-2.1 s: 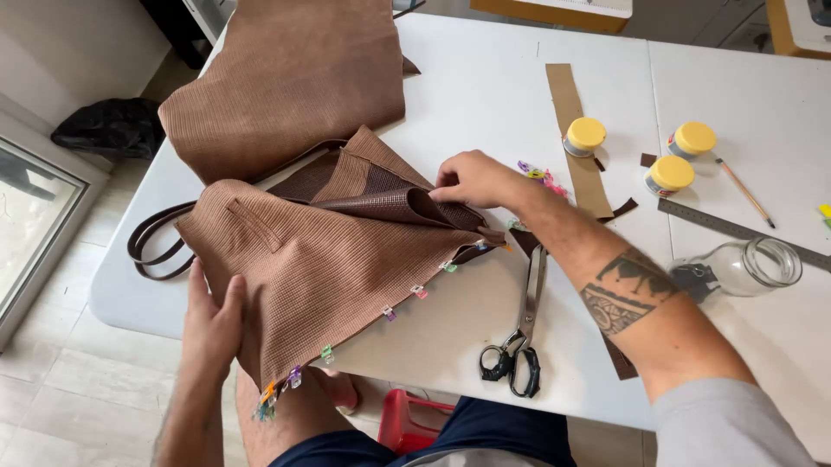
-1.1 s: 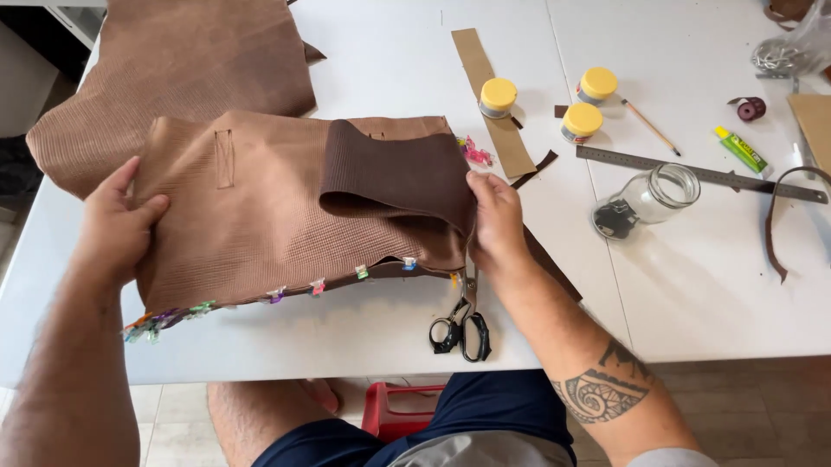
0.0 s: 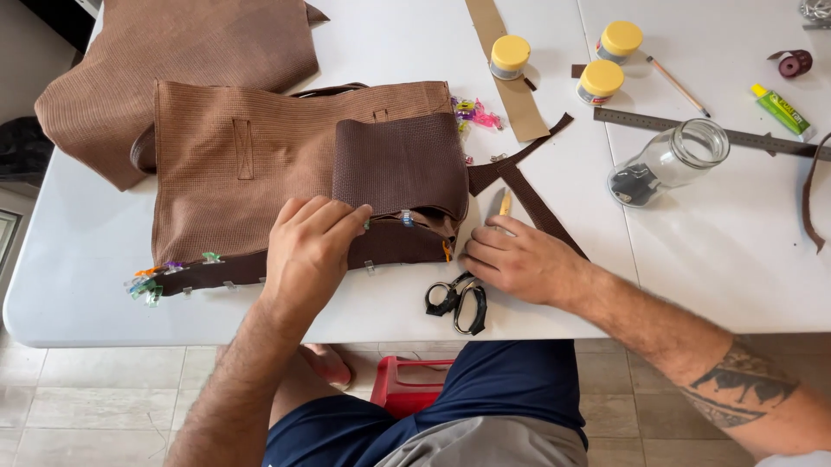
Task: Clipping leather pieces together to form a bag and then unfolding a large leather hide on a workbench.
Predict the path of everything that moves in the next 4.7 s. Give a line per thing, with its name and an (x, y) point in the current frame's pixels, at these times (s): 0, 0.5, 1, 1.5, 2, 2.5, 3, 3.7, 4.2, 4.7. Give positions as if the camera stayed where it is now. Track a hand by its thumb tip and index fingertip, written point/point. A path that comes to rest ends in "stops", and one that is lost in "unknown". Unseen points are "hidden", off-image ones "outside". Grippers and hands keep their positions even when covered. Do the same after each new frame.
brown leather bag: (309, 182) (306, 179) (305, 180) (305, 192) (322, 180) (352, 166) (383, 196) (400, 179) (374, 187) (350, 183)
black-handled scissors: (475, 270) (538, 216) (534, 197) stops
blue sewing clip: (406, 218) (406, 217) (397, 195) (395, 152) (398, 158) hidden hidden hidden hidden hidden
left hand: (364, 222)/(366, 213) (370, 230)/(367, 208) (387, 204)/(382, 204) (384, 168)/(387, 166) (384, 174)/(389, 170) (469, 168)/(490, 152) (437, 142)/(470, 146) (461, 136)/(483, 147) (451, 153)/(442, 147) (426, 130)/(446, 126)
right hand: (472, 261)/(469, 259) (543, 205)/(536, 200) (484, 245)/(479, 227) (399, 233)/(406, 237) (433, 211)/(431, 222) (435, 194)/(429, 205) (453, 183)/(462, 211) (442, 185)/(457, 217) (441, 185)/(454, 216) (504, 141)/(498, 131)

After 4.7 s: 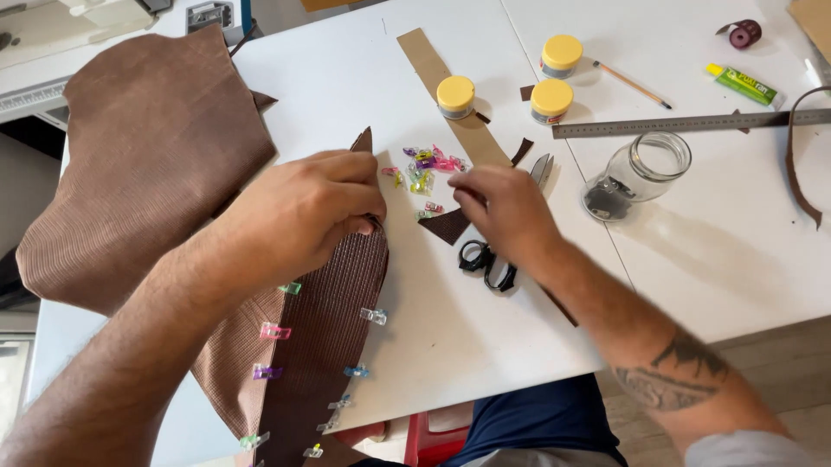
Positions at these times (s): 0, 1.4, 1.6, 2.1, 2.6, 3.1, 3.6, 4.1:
brown leather bag: (299, 298) (285, 324) (286, 327) (275, 320) (275, 320) (295, 325) (300, 318) (296, 318)
red sewing clip: (434, 208) (398, 250) (400, 251) (384, 242) (396, 234) (412, 234) (420, 235) (416, 249)
pale green sewing clip: (425, 214) hidden hidden hidden hidden (423, 257) (410, 262) (405, 281)
left hand: (365, 223)/(384, 214) (373, 212)/(371, 216) (377, 210)/(375, 216) (360, 209)/(359, 204) (363, 207)/(356, 205) (397, 207)/(399, 195) (405, 207)/(410, 189) (408, 219)/(412, 209)
right hand: (458, 194)/(451, 185) (400, 272)/(413, 258) (369, 287)/(396, 315) (413, 208)/(422, 202) (403, 249)/(414, 241) (432, 255)/(467, 262) (409, 266)/(419, 245) (404, 226)/(414, 230)

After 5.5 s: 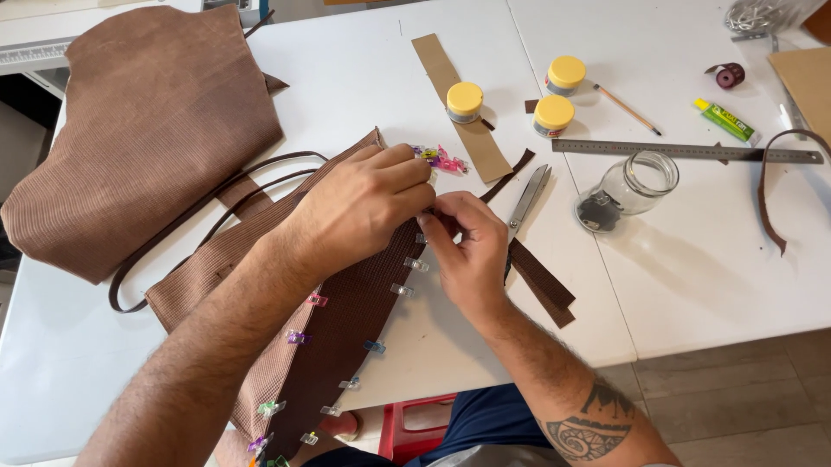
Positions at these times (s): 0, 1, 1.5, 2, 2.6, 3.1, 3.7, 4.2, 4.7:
brown leather bag: (305, 292) (304, 292) (292, 291) (291, 291) (288, 296) (298, 289) (295, 291) (294, 289) (287, 282)
red sewing clip: (423, 239) (415, 242) (411, 243) (406, 239) (407, 241) (419, 243) hidden hidden hidden
pale green sewing clip: (415, 265) (410, 273) (400, 271) (395, 267) (395, 268) (407, 270) (416, 279) (422, 293) (425, 304)
yellow sewing clip: hidden hidden (424, 181) (422, 180) (420, 178) (428, 226) (438, 240) (441, 260) hidden
left hand: (431, 200)/(417, 204) (417, 208)/(412, 217) (414, 214)/(398, 213) (407, 205)/(395, 206) (406, 210)/(397, 199) (414, 217)/(413, 208) (387, 225)/(391, 200) (402, 239)/(405, 216) (414, 245)/(415, 241)
right hand: (425, 213)/(424, 208) (409, 230)/(416, 240) (475, 145)/(465, 148) (424, 175)/(424, 180) (425, 186)/(423, 181) (427, 228)/(457, 223) (410, 236)/(425, 208) (406, 249)/(432, 195) (417, 244)/(419, 226)

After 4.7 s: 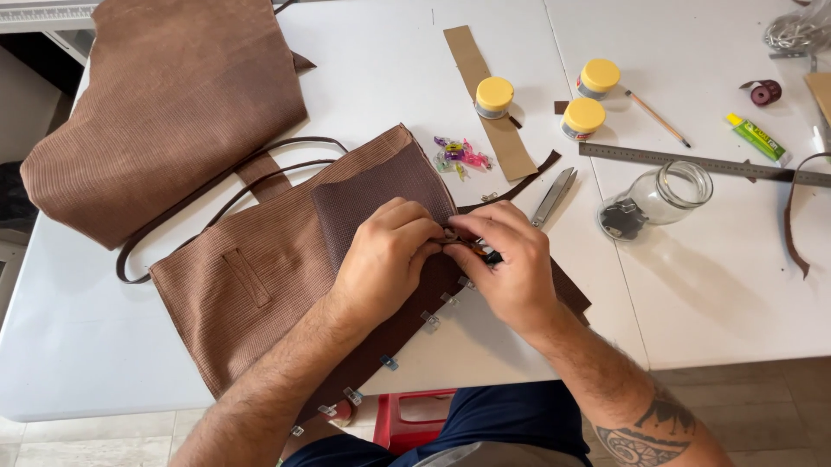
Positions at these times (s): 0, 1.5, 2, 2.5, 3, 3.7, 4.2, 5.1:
brown leather bag: (312, 266) (308, 267) (305, 269) (303, 270) (293, 277) (297, 279) (299, 278) (298, 264)
red sewing clip: hidden (463, 292) (461, 298) (462, 299) hidden hidden hidden (424, 327)
pale green sewing clip: (448, 300) (446, 308) (442, 313) (443, 314) (442, 306) (447, 306) (448, 309) (413, 328)
yellow sewing clip: hidden (474, 278) (465, 286) (464, 289) (462, 288) (460, 286) (462, 288) (425, 335)
yellow sewing clip: (460, 170) (460, 170) (458, 167) (476, 236) hidden hidden hidden hidden
left hand: (439, 239)/(441, 235) (434, 246)/(436, 244) (445, 256)/(437, 249) (442, 257)/(435, 254) (442, 247)/(435, 245) (437, 254)/(434, 230) (439, 259)/(434, 230) (377, 300)/(375, 303)
right hand: (445, 239)/(449, 220) (503, 158)/(498, 152) (457, 170)/(463, 162) (503, 220)/(493, 214) (486, 236)/(486, 245) (452, 247)/(455, 241) (444, 250)/(447, 247) (434, 278)/(437, 284)

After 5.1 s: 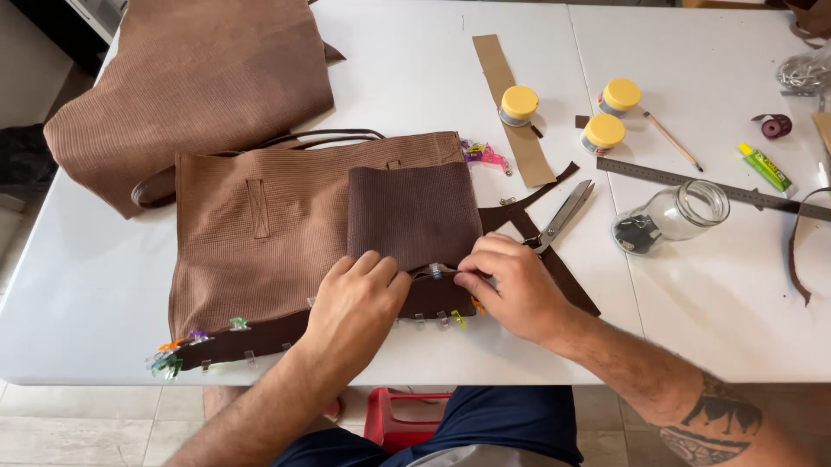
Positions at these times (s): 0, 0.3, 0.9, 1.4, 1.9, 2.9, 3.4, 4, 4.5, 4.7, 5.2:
pink sewing clip: hidden hidden hidden hidden (498, 158) (498, 158) (505, 160) (472, 256) (458, 264) (461, 269) hidden
left hand: (396, 287)/(394, 290) (423, 290)/(412, 278) (423, 292)/(415, 290) (419, 301)/(408, 283) (431, 281)/(420, 293) (443, 274)/(446, 282) (454, 275)/(446, 277) (453, 278)/(447, 269) (448, 324)/(457, 306) (377, 381)/(387, 357) (290, 334)/(279, 303)
right hand: (457, 269)/(460, 276) (444, 280)/(441, 267) (433, 276)/(437, 275) (472, 251)/(461, 240) (458, 278)/(456, 278) (454, 274)/(462, 277) (507, 166)/(512, 162) (475, 258)/(475, 253) (462, 273)/(453, 266) (456, 281)/(449, 271) (402, 291)/(401, 276)

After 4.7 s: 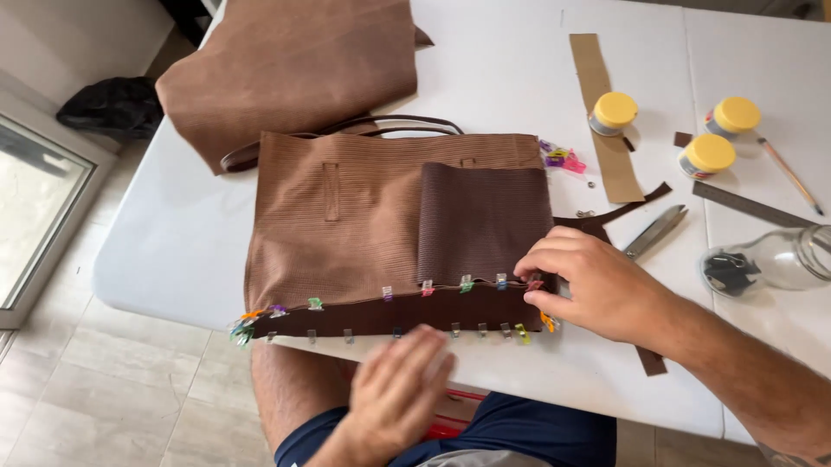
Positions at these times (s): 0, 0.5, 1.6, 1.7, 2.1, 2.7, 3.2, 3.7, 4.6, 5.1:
brown leather bag: (400, 233) (393, 232) (387, 228) (390, 228) (411, 239) (420, 240) (401, 238) (351, 250) (416, 172) (440, 211)
red sewing clip: (505, 330) hidden hidden hidden hidden (521, 333) (505, 337) (482, 285) hidden hidden
pale green sewing clip: (483, 330) hidden hidden hidden hidden (497, 332) (478, 336) (447, 295) (443, 69) hidden
yellow sewing clip: (522, 333) hidden hidden hidden (532, 335) (538, 338) (523, 341) (504, 276) outside hidden
pink sewing clip: (535, 282) hidden hidden hidden hidden (541, 286) (526, 273) (472, 164) hidden hidden
blue sewing clip: (501, 282) hidden hidden hidden (537, 285) (509, 282) (493, 267) (432, 182) outside hidden
left hand: (441, 383)/(452, 359) (353, 315)/(347, 283) (424, 283)/(428, 293) (424, 282)/(429, 287) (509, 302)/(514, 272) (476, 401)/(489, 391) (498, 452)/(498, 455) (305, 339)/(269, 343) (26, 239)/(45, 248) (47, 154)/outside
right hand: (527, 292)/(520, 280) (465, 292)/(465, 276) (487, 283)/(486, 277) (483, 284)/(481, 278) (552, 320)/(560, 281) (601, 286)/(584, 270) (536, 300)/(528, 293) (517, 175)/(489, 202) outside outside

